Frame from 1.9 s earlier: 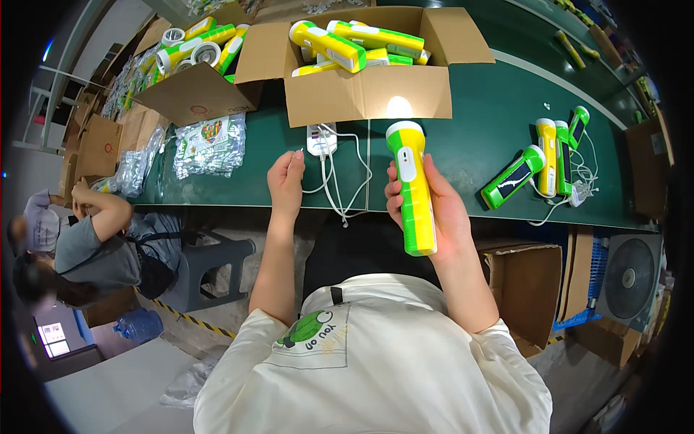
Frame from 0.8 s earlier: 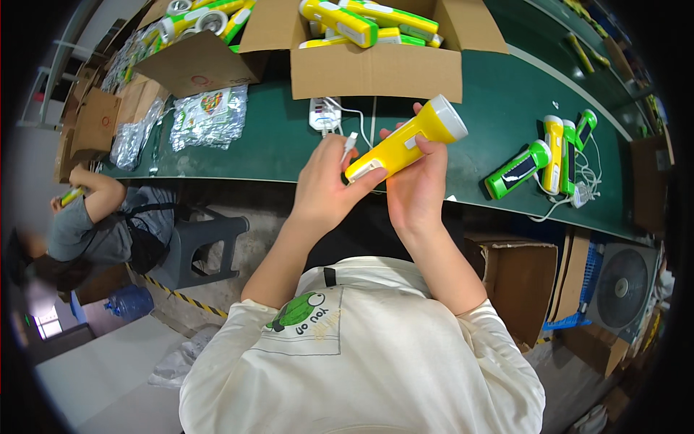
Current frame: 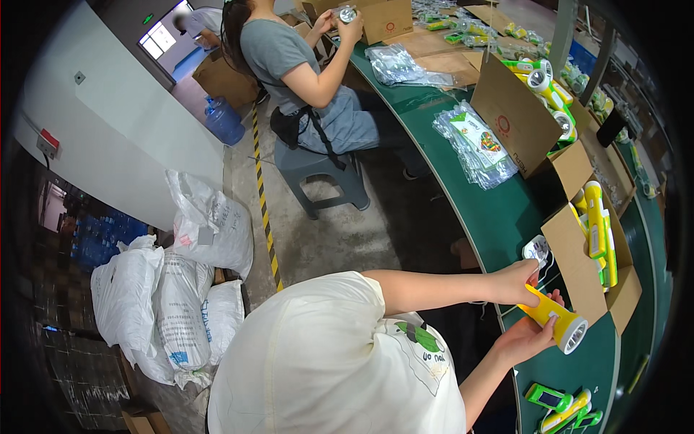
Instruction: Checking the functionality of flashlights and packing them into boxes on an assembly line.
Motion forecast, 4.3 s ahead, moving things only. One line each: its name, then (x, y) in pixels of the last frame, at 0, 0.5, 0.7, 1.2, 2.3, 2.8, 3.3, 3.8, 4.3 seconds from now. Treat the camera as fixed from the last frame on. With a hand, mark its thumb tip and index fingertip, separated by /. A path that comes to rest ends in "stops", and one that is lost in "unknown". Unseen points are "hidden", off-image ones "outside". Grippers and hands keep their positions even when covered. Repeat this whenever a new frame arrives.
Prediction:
yellow and green flashlight: (551, 316) (550, 324) (547, 323) (539, 324) outside (396, 432) (426, 401) hidden hidden
white charging cable: (539, 260) (514, 250) (509, 264) (513, 264) (489, 222) (487, 212) (485, 220) (496, 252) (497, 252)
left hand: (533, 304)/(531, 284) (516, 264)/(516, 253) (518, 263)/(516, 255) (523, 284)/(517, 266) (510, 194)/(498, 199) (510, 190)/(500, 194) (513, 203)/(504, 208) (513, 221)/(503, 225) (514, 226)/(502, 228)
right hand: (555, 317)/(572, 309) (573, 340)/(581, 323) (573, 339)/(576, 324) (563, 326)/(567, 321) outside (399, 433)/(396, 428) outside (563, 414)/(570, 415) (579, 218)/(593, 226)

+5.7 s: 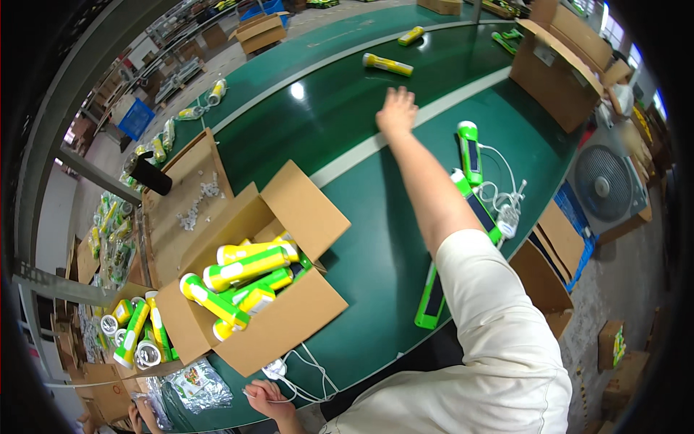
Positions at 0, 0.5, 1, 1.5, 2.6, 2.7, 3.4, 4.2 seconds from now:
yellow and green flashlight: (388, 65) (388, 65) (368, 81) (434, 198) outside outside outside outside
white charging cable: (282, 400) (286, 395) (289, 390) (293, 385) (301, 385) (301, 384) (301, 382) (300, 389)
left hand: (255, 388)/(261, 395) (263, 392)/(270, 396) (267, 383)/(271, 386) (267, 369)/(268, 378) (276, 368)/(276, 380) (275, 368)/(275, 379) (276, 365)/(276, 377) (272, 372)/(274, 383)
right hand: (383, 112)/(392, 89) (396, 86)/(408, 66) (377, 90)/(383, 85) (434, 167)/(407, 181) (349, 373)/(327, 387) (348, 371)/(327, 387) (354, 374)/(343, 405) (357, 377)/(334, 397)

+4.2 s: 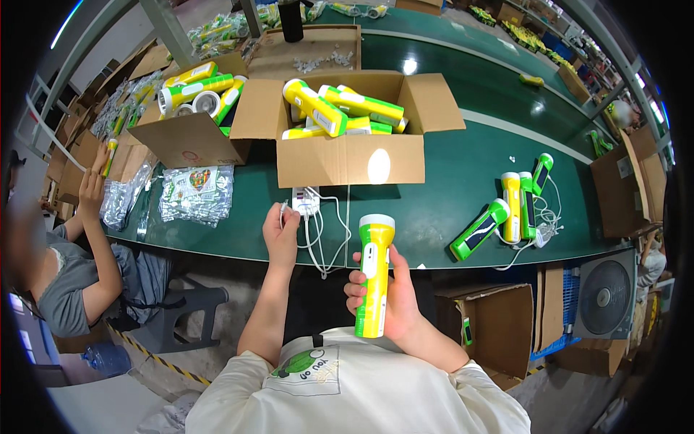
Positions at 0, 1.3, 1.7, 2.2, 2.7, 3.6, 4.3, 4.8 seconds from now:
yellow and green flashlight: (373, 276) (389, 238) (387, 241) (408, 242) (402, 238) (479, 306) (451, 345) (451, 345)
white charging cable: (305, 246) (333, 255) (323, 245) (307, 240) (320, 262) (269, 236) (264, 229) (297, 236)
left hand: (294, 211)/(286, 223) (373, 263)/(340, 249) (368, 260)/(331, 252) (333, 249)/(321, 238) (357, 267)/(336, 263) (256, 203)/(267, 214) (257, 195)/(265, 208) (275, 203)/(282, 213)
right hand: (394, 245)/(358, 252) (423, 236)/(389, 211) (425, 246)/(391, 209) (419, 251)/(416, 221) (421, 231)/(413, 222) (503, 305)/(498, 299) (453, 359)/(449, 359) (481, 346)/(482, 347)

